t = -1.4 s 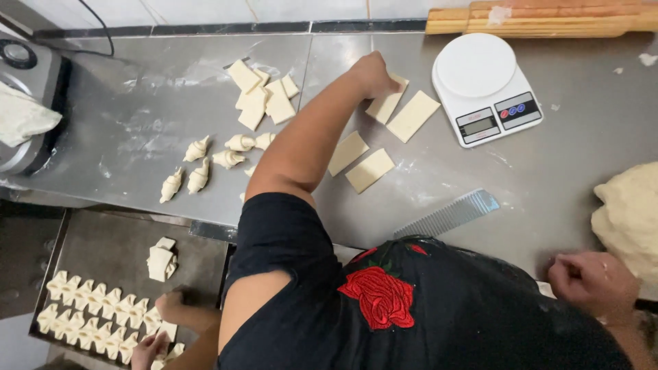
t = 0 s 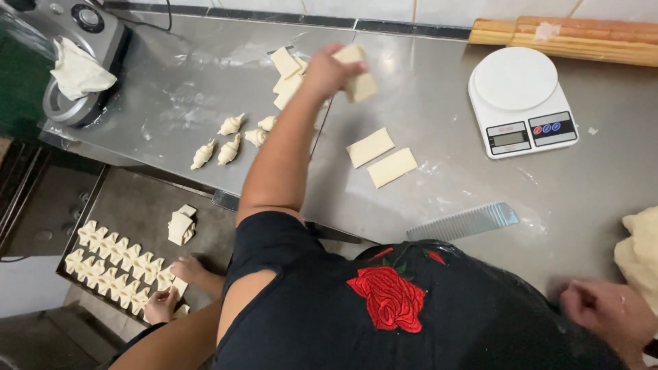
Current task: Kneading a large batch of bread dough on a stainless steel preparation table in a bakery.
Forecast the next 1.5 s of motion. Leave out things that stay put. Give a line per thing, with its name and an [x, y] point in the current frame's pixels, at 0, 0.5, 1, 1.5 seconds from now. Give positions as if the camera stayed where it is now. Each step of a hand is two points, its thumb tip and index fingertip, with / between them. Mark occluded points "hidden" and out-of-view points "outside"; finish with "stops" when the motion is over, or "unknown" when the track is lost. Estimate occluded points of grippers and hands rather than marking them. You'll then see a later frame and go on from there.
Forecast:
flat dough rectangle: [352, 62] [262, 80] stops
flat dough rectangle: [359, 80] [283, 88] stops
flat dough rectangle: [370, 148] [370, 148] [370, 144] [383, 170]
left hand: [367, 68]/[346, 50] [382, 136]/[375, 113] [380, 142]/[369, 129] [404, 176]/[401, 152]
right hand: [571, 288]/[572, 298] [570, 287]/[575, 307] [572, 277]/[570, 283] [573, 285]/[570, 290]

